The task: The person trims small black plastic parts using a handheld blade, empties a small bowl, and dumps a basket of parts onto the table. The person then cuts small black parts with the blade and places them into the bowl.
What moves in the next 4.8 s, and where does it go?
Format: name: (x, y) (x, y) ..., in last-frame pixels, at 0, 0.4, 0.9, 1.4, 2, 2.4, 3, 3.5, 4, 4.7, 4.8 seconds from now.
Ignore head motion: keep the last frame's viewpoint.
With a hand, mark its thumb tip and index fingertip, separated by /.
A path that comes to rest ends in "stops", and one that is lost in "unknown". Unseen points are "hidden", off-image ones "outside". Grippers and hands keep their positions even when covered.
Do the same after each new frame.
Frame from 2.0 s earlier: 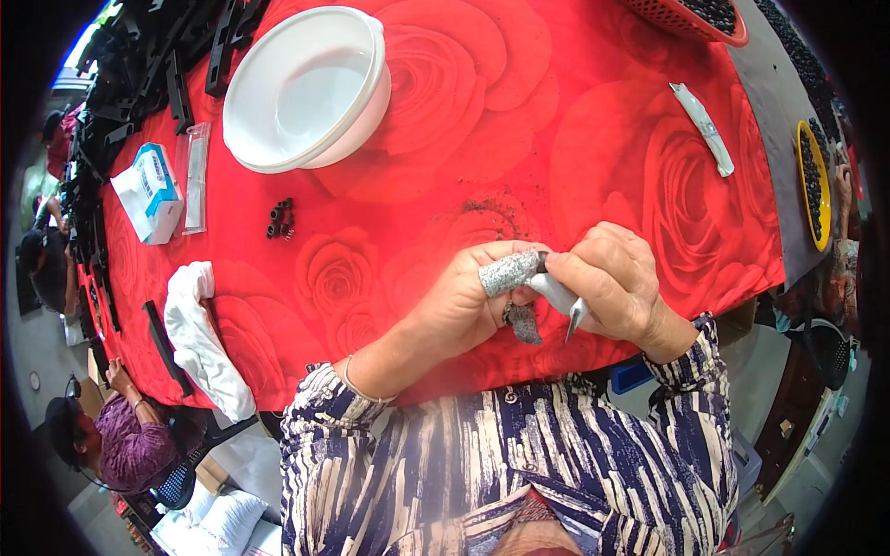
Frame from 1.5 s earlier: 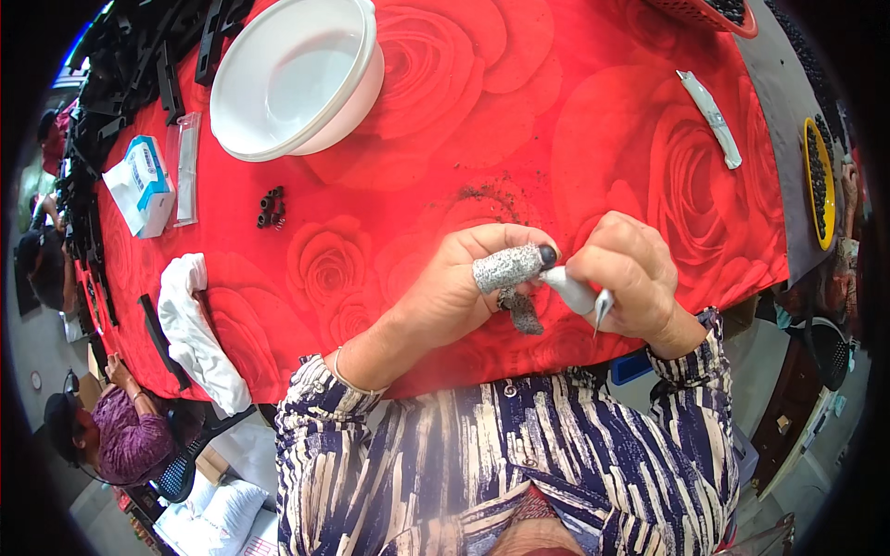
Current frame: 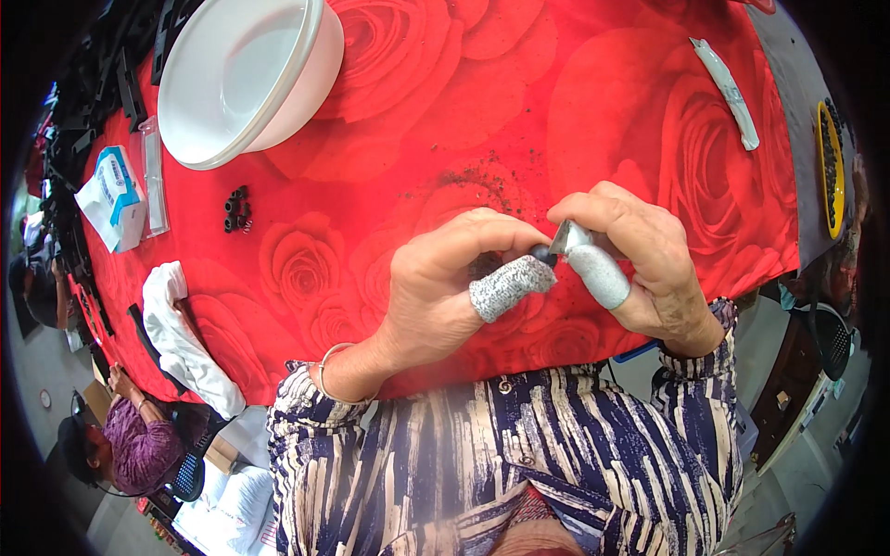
blade with white wrapped handle: (567, 236) (563, 231) (564, 234) (565, 240) (613, 236) (585, 305) (614, 352) (656, 262) (742, 184) (803, 201) (803, 201)
small round black plastic part: (544, 256) (541, 252) (542, 253) (549, 259) (530, 237) (543, 244) (541, 242) (231, 91) (245, 104) (263, 121) (263, 121)
left hand: (528, 285)/(539, 246) (526, 279)/(536, 237) (535, 270)/(541, 239) (532, 261)/(549, 242) (507, 239)/(530, 227) (523, 252)/(555, 238) (521, 268)/(531, 241) (222, 127)/(206, 96) (299, 116)/(253, 87) (450, 158)/(443, 119) (453, 157)/(448, 123)
right hand: (576, 260)/(566, 220) (574, 257)/(563, 215) (572, 247)/(560, 219) (573, 253)/(562, 224) (588, 267)/(582, 217) (551, 269)/(554, 239) (552, 283)/(564, 239) (560, 211)/(576, 200) (681, 161)/(700, 141) outside outside

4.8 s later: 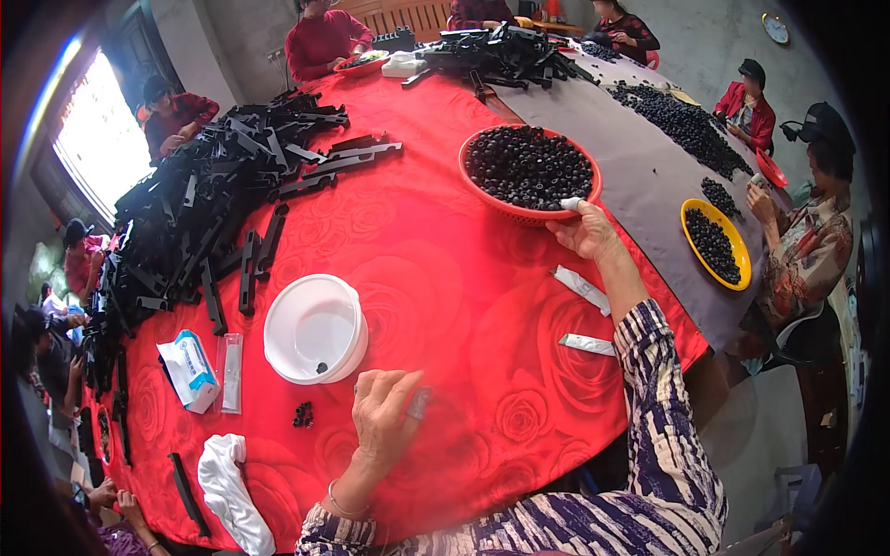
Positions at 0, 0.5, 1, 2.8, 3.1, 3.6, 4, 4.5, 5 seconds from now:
red plastic basket: (530, 172) (520, 179) (514, 180) (489, 185) (490, 188) (486, 189) (484, 188) (479, 187) (472, 180)
heap of small black plastic parts: (528, 167) (519, 180) (512, 180) (486, 192) (486, 199) (482, 223) (478, 230) (477, 231) (475, 243)
left hand: (422, 393)/(416, 375) (444, 314)/(430, 290) (426, 177)/(436, 181) (389, 190)/(420, 179) (394, 195)/(419, 176) (396, 205)/(418, 189) (395, 207)/(416, 191) (385, 212)/(404, 196) (366, 210)/(397, 200)
right hand: (564, 199)/(558, 201) (567, 216)/(565, 202) (571, 216)/(571, 191) (552, 218)/(560, 193) (558, 212)/(555, 192) (560, 211)/(558, 191) (558, 192)/(553, 182) stops

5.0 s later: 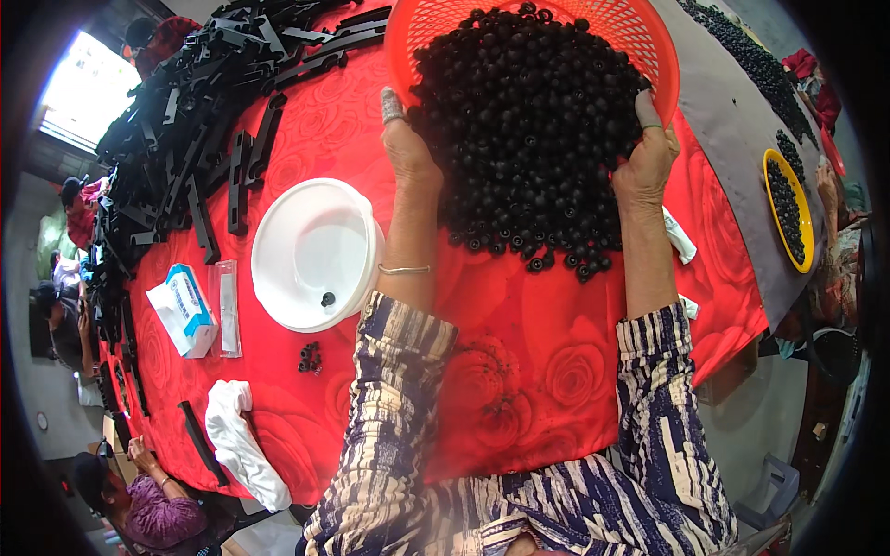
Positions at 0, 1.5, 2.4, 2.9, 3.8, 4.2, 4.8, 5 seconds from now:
red plastic basket: (533, 56) (513, 36) (527, 67) (523, 72) (653, 70) (631, 69) (672, 172) (672, 172)
heap of small black plastic parts: (528, 136) (519, 174) (516, 201) (511, 217) stops
left hand: (382, 89)/(425, 76) (359, 101)/(401, 98) (391, 102)/(413, 105) (385, 105)/(407, 105) (423, 103)/(428, 102) (445, 104)/(422, 97) (393, 211)/(384, 175) (407, 457)/(392, 419)
right hand: (643, 94)/(634, 85) (643, 80)/(634, 66) (655, 75)/(656, 56) (674, 77)/(675, 47) (686, 95)/(677, 102) (687, 103)/(697, 111) (671, 312)/(655, 296) outside/(668, 548)

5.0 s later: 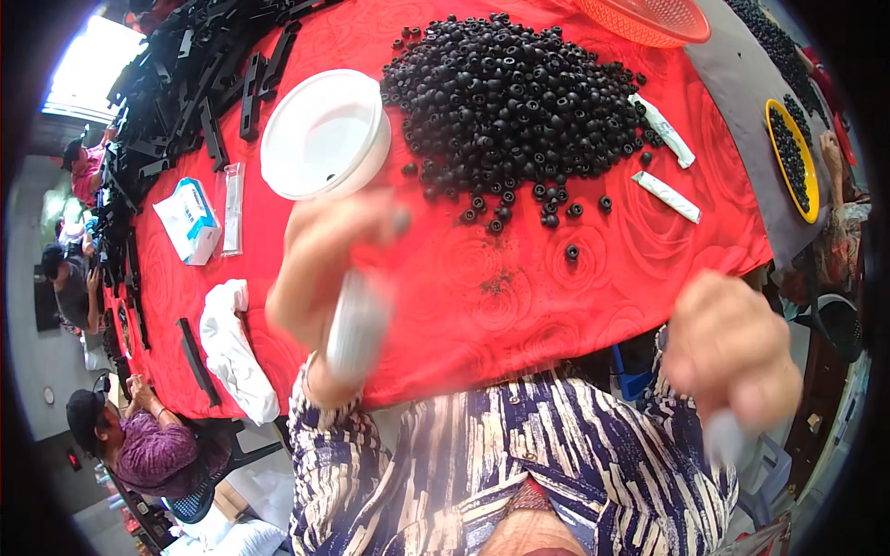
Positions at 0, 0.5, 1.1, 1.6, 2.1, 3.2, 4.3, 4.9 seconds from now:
blade with white wrapped handle: (667, 196) (667, 196) (667, 196) (650, 174) (642, 176) (522, 274) (560, 340) (577, 328)
left hand: (393, 260)/(380, 207) outside/(301, 551) outside (465, 436)/(486, 404) (570, 245)/(553, 223) (376, 230)/(391, 211) (446, 384)/(437, 363) (416, 373)/(408, 365)
right hand: (710, 471)/(715, 414) (695, 508)/(716, 508) (696, 185)/(699, 174) (657, 178)/(661, 172) (639, 184)/(643, 163) (512, 286)/(531, 281) (562, 338)/(566, 325) (581, 330)/(576, 323)

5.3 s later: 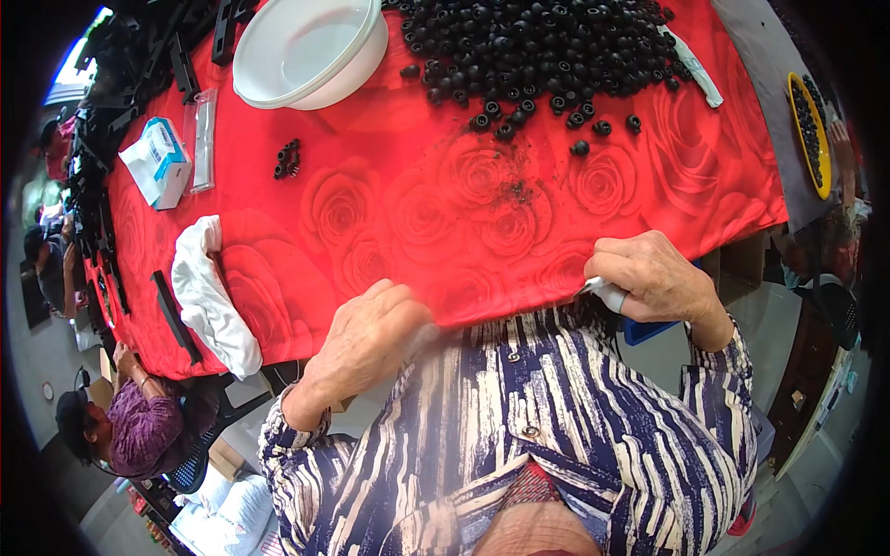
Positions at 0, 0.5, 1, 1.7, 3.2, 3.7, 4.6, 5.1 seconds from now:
blade with white wrapped handle: (594, 284) (554, 169) (560, 138) (569, 189) (538, 188) (531, 190) (538, 248) (536, 211)
small round black plastic part: hidden hidden (480, 150) (518, 204) (520, 217) (521, 218) (514, 217) (512, 207)
left hand: (421, 335)/(418, 323) (457, 194)/(468, 186) (467, 133)/(489, 115) (492, 191)/(518, 190) (501, 219)/(519, 199) (501, 214)/(521, 197) (493, 200)/(518, 201) (481, 190)/(510, 188)
right hand: (605, 293)/(601, 282) (554, 174)/(565, 167) (549, 160)/(537, 128) (514, 214)/(510, 177) (541, 209)/(533, 182) (537, 204)/(535, 188) (543, 246)/(545, 236) (513, 224)/(501, 170)

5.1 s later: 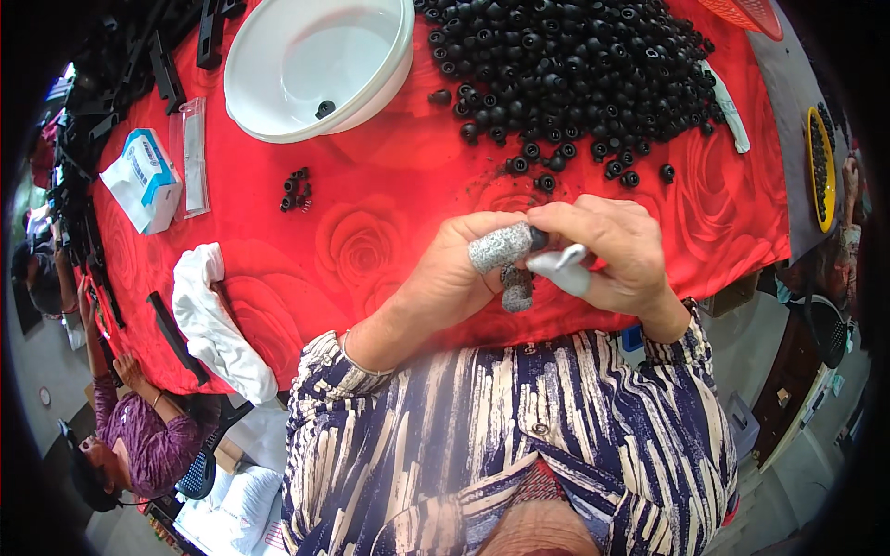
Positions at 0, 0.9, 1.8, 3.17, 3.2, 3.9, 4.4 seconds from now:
blade with white wrapped handle: (570, 257) (550, 210) (584, 293) (601, 308) (599, 307) (600, 238) (595, 234)
small round black plastic part: (538, 238) (320, 95) (328, 90) stops
small round black plastic part: (545, 183) (543, 182) hidden hidden hidden (577, 245) (579, 242)
left hand: (515, 230)/(542, 225) (325, 128)/(306, 90) (553, 251)/(549, 235) (552, 265)/(569, 259) (553, 259)/(572, 251) (563, 255)/(578, 238) (563, 255)/(580, 231)
right hand: (544, 263)/(541, 218) (554, 205)/(558, 181) (557, 274)/(564, 238) (561, 280)/(567, 248) (562, 275)/(570, 245) (598, 254)/(596, 227) (598, 251)/(592, 229)

